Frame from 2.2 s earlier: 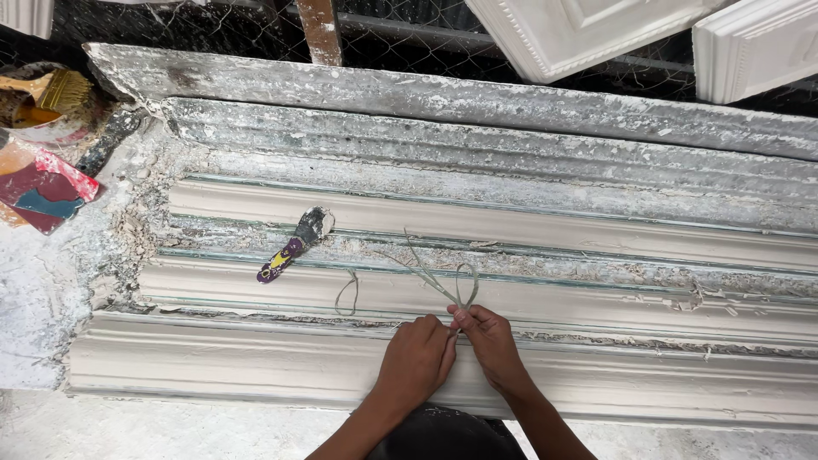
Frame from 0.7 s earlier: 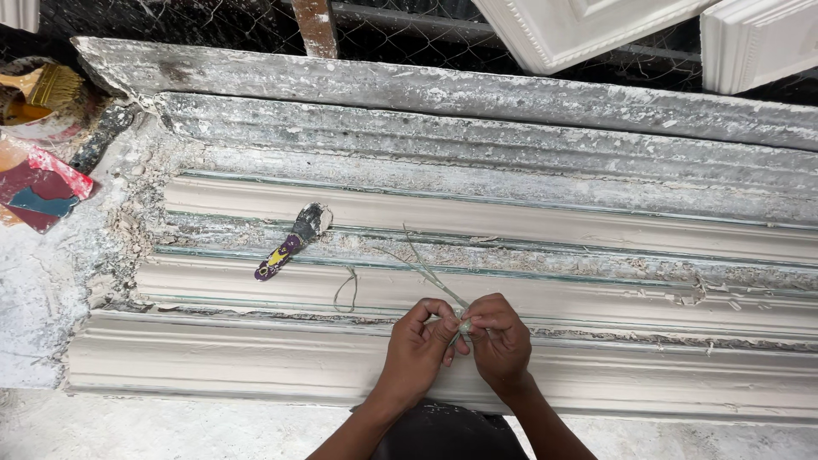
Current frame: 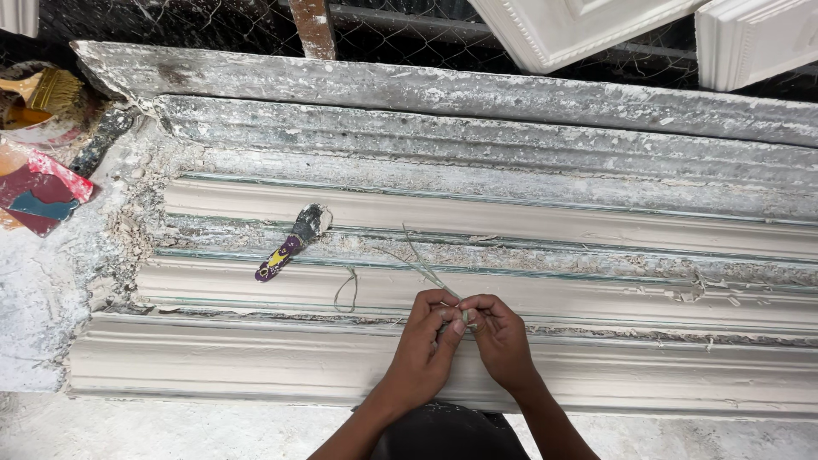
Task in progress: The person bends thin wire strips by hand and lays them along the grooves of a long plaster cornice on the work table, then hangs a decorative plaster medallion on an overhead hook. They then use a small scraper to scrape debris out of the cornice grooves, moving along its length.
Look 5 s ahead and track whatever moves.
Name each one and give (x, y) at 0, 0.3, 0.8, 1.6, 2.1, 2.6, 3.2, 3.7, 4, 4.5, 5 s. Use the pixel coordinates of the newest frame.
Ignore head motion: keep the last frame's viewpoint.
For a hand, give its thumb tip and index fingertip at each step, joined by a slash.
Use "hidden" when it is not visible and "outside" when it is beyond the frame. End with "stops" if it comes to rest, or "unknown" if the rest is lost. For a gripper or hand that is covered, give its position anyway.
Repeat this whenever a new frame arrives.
thin pale green wire strip: (460, 316) (456, 307) (462, 311) (466, 315) (469, 314) (477, 334) (462, 307) (439, 331) (477, 328) (427, 314) (462, 330)
left hand: (460, 321)/(466, 316) (451, 309)/(457, 312) (463, 316)/(462, 317) (465, 323)/(464, 308) (456, 318)/(463, 320) (458, 322)/(447, 348) (444, 318)/(462, 315) (427, 294)/(443, 295) (449, 338)/(463, 350) (413, 290)/(425, 289) (461, 356)/(458, 355)
right hand: (469, 314)/(461, 308) (466, 320)/(459, 304) (473, 316)/(467, 310) (499, 302)/(493, 294) (470, 316)/(461, 316) (507, 327)/(507, 343) (498, 303)/(493, 301) (454, 364)/(463, 359) (499, 310)/(496, 311) (448, 339)/(453, 341) (484, 312)/(485, 314)

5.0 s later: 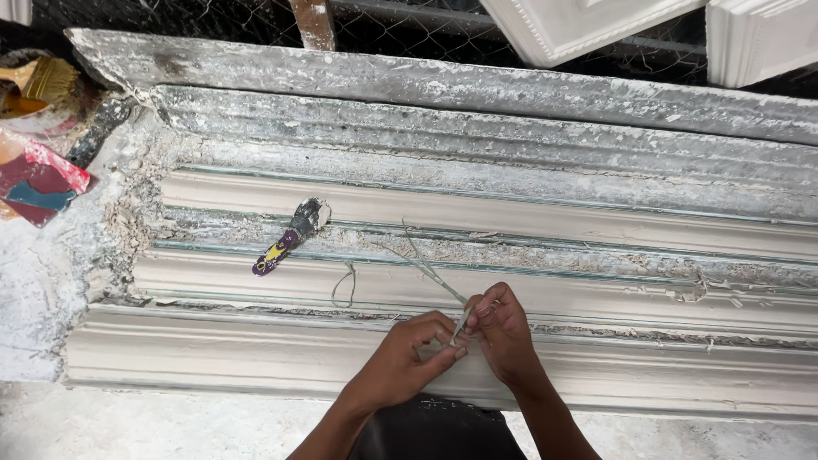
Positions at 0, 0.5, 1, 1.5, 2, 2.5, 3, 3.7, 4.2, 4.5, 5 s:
thin pale green wire strip: (460, 327) (438, 310) (445, 316) (469, 329) (438, 326) (462, 340) (437, 314) (429, 314) (446, 333) (408, 318) (396, 316)
left hand: (458, 353)/(456, 352) (420, 298)/(429, 301) (439, 297)/(449, 296) (450, 336)/(459, 338) (428, 298)/(429, 301) (463, 365)/(455, 368) (414, 304)/(425, 304) (412, 292)/(419, 285) (440, 333)/(437, 333) (400, 295)/(390, 289) (393, 317)/(397, 319)
right hand: (482, 309)/(484, 311) (483, 308)/(486, 313) (467, 329)/(480, 331) (495, 305)/(493, 308) (456, 345)/(462, 345) (489, 314)/(491, 316) (479, 308)/(482, 314) (457, 337)/(464, 340) (478, 328)/(479, 329) (444, 345)/(452, 345) (472, 300)/(460, 298)

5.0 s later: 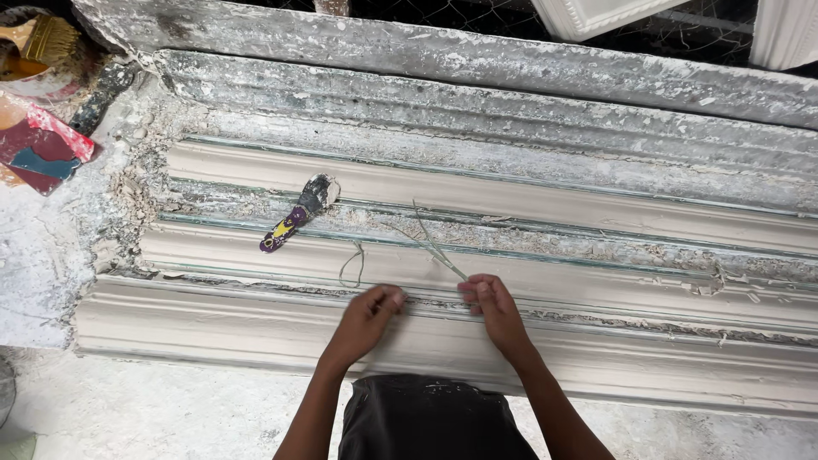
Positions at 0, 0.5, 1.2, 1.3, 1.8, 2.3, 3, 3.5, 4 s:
thin pale green wire strip: (404, 299) (372, 267) stops
thin pale green wire strip: (429, 249) (429, 249) (467, 268) (470, 272) (510, 292) (522, 313) (464, 268) (521, 298) (535, 295)
thin pale green wire strip: (444, 257) (444, 257) (474, 272) (477, 276) (472, 299) (417, 293) stops
left hand: (400, 298)/(404, 300) (376, 291)/(364, 276) (442, 309)/(440, 299) (458, 304)/(455, 296) (464, 272)/(467, 281) (464, 283)/(453, 282) (439, 257)/(460, 263) (494, 288)/(509, 297) (508, 301)/(511, 319)
right hand: (480, 284)/(468, 281) (477, 288)/(480, 284) (488, 298)/(495, 296) (486, 303)/(492, 301) (488, 310)/(492, 318) (517, 321)/(518, 322) (556, 286)/(552, 283) (525, 281)/(506, 285) (525, 280)/(505, 280)

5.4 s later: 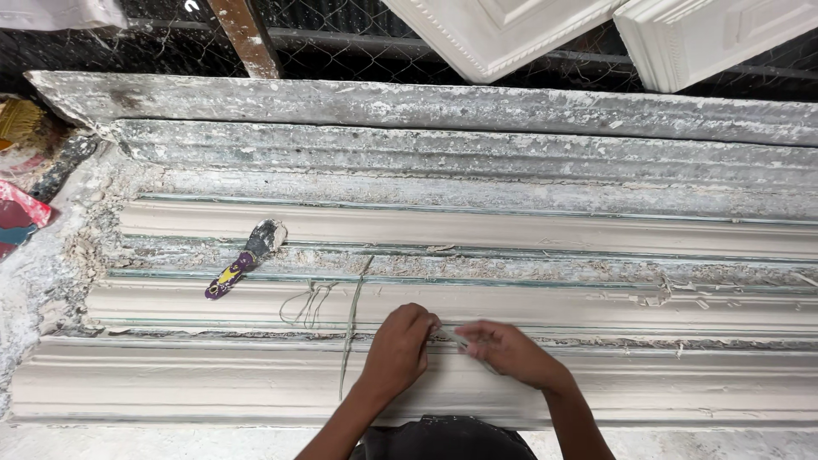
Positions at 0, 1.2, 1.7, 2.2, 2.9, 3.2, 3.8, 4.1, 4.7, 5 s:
thin pale green wire strip: (450, 335) (458, 299) (469, 357) (477, 364) (457, 341) (455, 347) (479, 330) (464, 322) stops
left hand: (426, 331)/(433, 322) (456, 350)/(452, 342) (464, 384)/(465, 385) (470, 395)/(473, 395) (456, 332)/(458, 334) (454, 324)/(458, 332) (467, 333)/(473, 329) (462, 332)/(466, 322) (459, 326)/(464, 330) (466, 330)/(466, 331)
right hand: (472, 344)/(460, 335) (455, 322)/(451, 330) (468, 379)/(463, 384) (465, 392)/(457, 393) (463, 336)/(468, 332) (465, 336)/(466, 327) (480, 332)/(488, 325) (477, 328)/(471, 319) (473, 338)/(466, 322) (475, 331)/(473, 322)

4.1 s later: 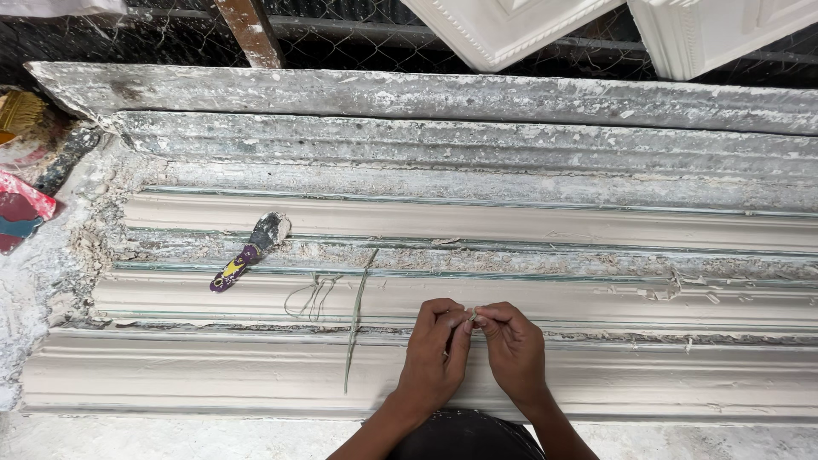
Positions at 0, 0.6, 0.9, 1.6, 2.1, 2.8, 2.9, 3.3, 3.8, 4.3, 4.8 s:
thin pale green wire strip: (469, 316) (472, 322) (474, 318) (472, 323) (475, 312) (479, 339) (474, 328) (468, 315) (458, 335) (447, 365) (374, 332)
left hand: (467, 326)/(471, 316) (464, 320)/(469, 324) (471, 324)/(471, 325) (475, 328)/(475, 318) (460, 324)/(464, 323) (449, 329)/(442, 356) (460, 345)/(461, 357) (443, 316)/(451, 316) (451, 346)/(461, 330) (421, 382)/(441, 393) (354, 315)/(370, 310)
right hand: (482, 321)/(476, 313) (479, 332)/(472, 315) (480, 324)/(478, 315) (486, 324)/(481, 315) (478, 324)/(480, 295) (512, 332)/(505, 342) (500, 320)/(490, 330) (501, 311)/(493, 306) (492, 333)/(494, 335) (468, 326)/(468, 333) (410, 357)/(420, 360)

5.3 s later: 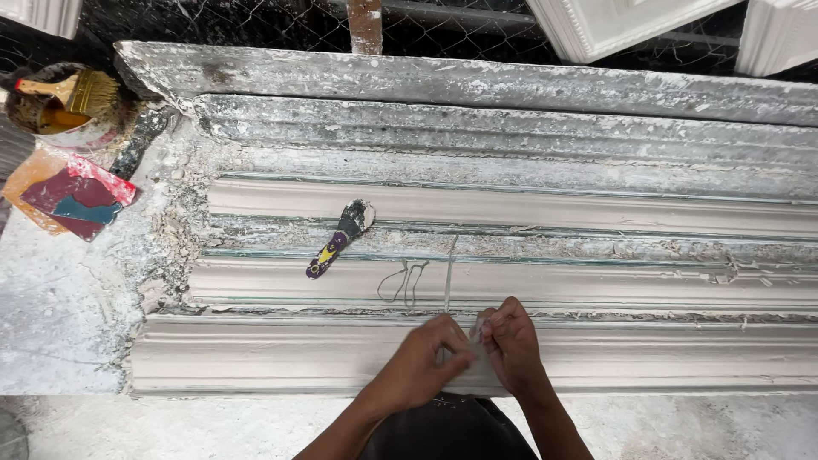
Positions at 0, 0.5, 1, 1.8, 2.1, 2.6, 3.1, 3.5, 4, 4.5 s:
thin pale green wire strip: (477, 336) (450, 334) (413, 320) (422, 322) (419, 323) (391, 282) stops
thin pale green wire strip: (449, 286) (449, 286) (449, 286) (449, 286) (449, 286) (449, 286) (443, 304) (463, 311) (450, 327) (448, 309)
left hand: (470, 356)/(458, 357) (425, 335)/(437, 350) (408, 302)/(402, 302) (408, 321)/(403, 324) (410, 313)/(400, 307) (396, 300)/(393, 298) (435, 340)/(445, 327) (451, 353)/(457, 337) (439, 317)/(448, 328) (448, 311)/(453, 323)
right hand: (494, 317)/(495, 322) (474, 311)/(475, 318) (435, 342)/(439, 340) (444, 325)/(445, 330) (447, 324)/(450, 325) (442, 314)/(440, 302) (449, 314)/(434, 300) (473, 294)/(473, 277) (471, 288)/(457, 292) (461, 296)/(443, 296)

